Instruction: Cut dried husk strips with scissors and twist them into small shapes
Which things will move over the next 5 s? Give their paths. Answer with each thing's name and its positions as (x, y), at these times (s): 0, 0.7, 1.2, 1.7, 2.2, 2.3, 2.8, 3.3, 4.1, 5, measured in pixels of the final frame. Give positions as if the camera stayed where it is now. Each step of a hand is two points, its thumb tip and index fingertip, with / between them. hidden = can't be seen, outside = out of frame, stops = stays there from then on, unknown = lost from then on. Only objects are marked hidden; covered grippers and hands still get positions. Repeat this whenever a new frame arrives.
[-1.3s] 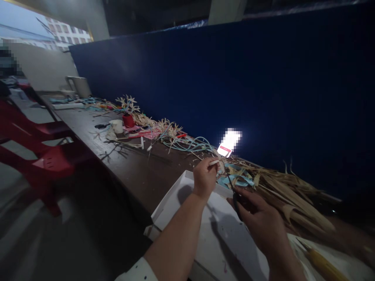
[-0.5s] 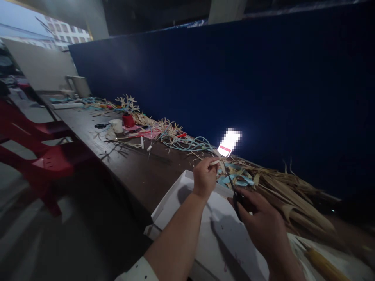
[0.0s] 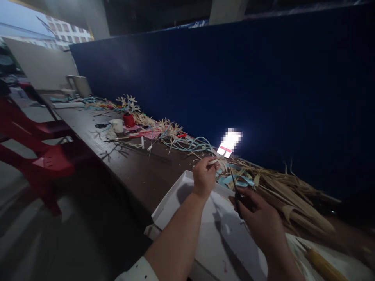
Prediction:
black-handled scissors: (236, 193) (230, 194) (231, 194) (228, 195) (228, 194) (228, 194) (230, 193) (230, 193) (227, 195) (227, 195)
left hand: (215, 163)/(218, 159) (223, 162)/(221, 160) (220, 161)/(216, 159) (223, 162)/(219, 161) (223, 162)/(219, 159) (222, 161)/(217, 158) (217, 161)/(216, 160) (221, 167)/(220, 163) (222, 165)/(221, 166) (222, 164)/(221, 166)
right hand: (233, 198)/(236, 189) (229, 197)/(234, 197) (229, 197)/(232, 193) (228, 199)/(230, 196) stops

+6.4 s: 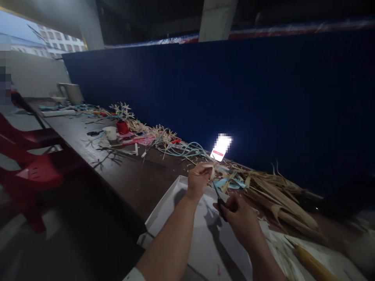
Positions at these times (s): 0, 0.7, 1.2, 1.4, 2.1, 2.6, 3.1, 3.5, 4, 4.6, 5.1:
black-handled scissors: (219, 197) (218, 199) (217, 200) (218, 197) (220, 195) (219, 195) (219, 195) (223, 195) (224, 192) stops
left hand: (214, 170)/(216, 164) (217, 168)/(218, 167) (215, 166)/(213, 165) (212, 165)/(212, 164) (214, 166)/(214, 164) (215, 169)/(214, 167) (216, 169)/(215, 167) (209, 169)/(212, 167) (207, 166)/(210, 162) stops
right hand: (218, 202)/(227, 207) (218, 204)/(226, 211) (217, 204)/(225, 211) (218, 203)/(225, 210) (219, 199)/(222, 197) (218, 200)/(221, 198) (218, 200)/(221, 198) (220, 197)/(223, 195) (225, 198)/(222, 192) (224, 201)/(220, 195) (225, 202)/(221, 194)

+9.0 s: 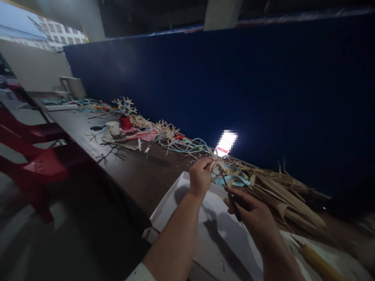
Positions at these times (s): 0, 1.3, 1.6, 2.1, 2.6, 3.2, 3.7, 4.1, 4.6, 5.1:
right hand: (226, 200)/(226, 188) (226, 199)/(226, 186) (227, 200)/(227, 186) (228, 198)/(228, 185) (229, 198)/(229, 186) (231, 198)/(230, 185) (231, 198)/(230, 185) (233, 197)/(232, 183) (231, 197)/(231, 184) (230, 198)/(229, 186)

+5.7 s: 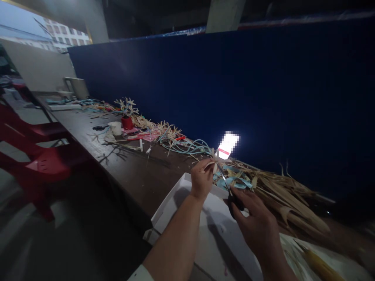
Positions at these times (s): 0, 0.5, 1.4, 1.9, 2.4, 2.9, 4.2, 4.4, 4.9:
black-handled scissors: (230, 194) (231, 193) (231, 192) (232, 192) (249, 191) (239, 194) (235, 195) (234, 195) (222, 202)
left hand: (215, 165)/(217, 160) (217, 166)/(222, 168) (221, 168)/(226, 163) (220, 165)/(223, 163) (217, 166)/(222, 164) (216, 166)/(220, 163) stops
right hand: (232, 200)/(231, 187) (232, 200)/(231, 187) (231, 199)/(231, 186) (233, 200)/(233, 186) (246, 195)/(251, 184) (235, 196)/(238, 187) (231, 198)/(234, 189) (230, 197)/(233, 192) (220, 206)/(230, 214)

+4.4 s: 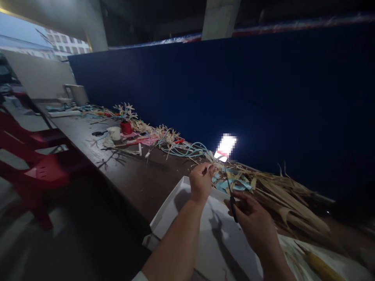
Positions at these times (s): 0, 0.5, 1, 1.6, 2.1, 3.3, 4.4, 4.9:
black-handled scissors: (231, 197) (221, 204) (216, 211) (223, 204) (218, 206) (215, 212) (212, 216) (212, 216)
small pale husk flower: (215, 164) (213, 166) (213, 165) (212, 166) (210, 166) (222, 170) (228, 181) (237, 190)
left hand: (212, 167)/(214, 166) (214, 167)/(215, 166) (214, 167)/(214, 166) (213, 166)/(212, 165) (210, 164)/(209, 163) (219, 173)/(221, 173) (227, 179)/(229, 178) (233, 185)/(235, 184)
right hand: (228, 200)/(232, 194) (219, 209)/(229, 217) (217, 217)/(223, 219) (221, 208)/(228, 213) (222, 214)/(223, 215) (219, 220)/(215, 215) (231, 197)/(228, 199) (245, 191)/(240, 192)

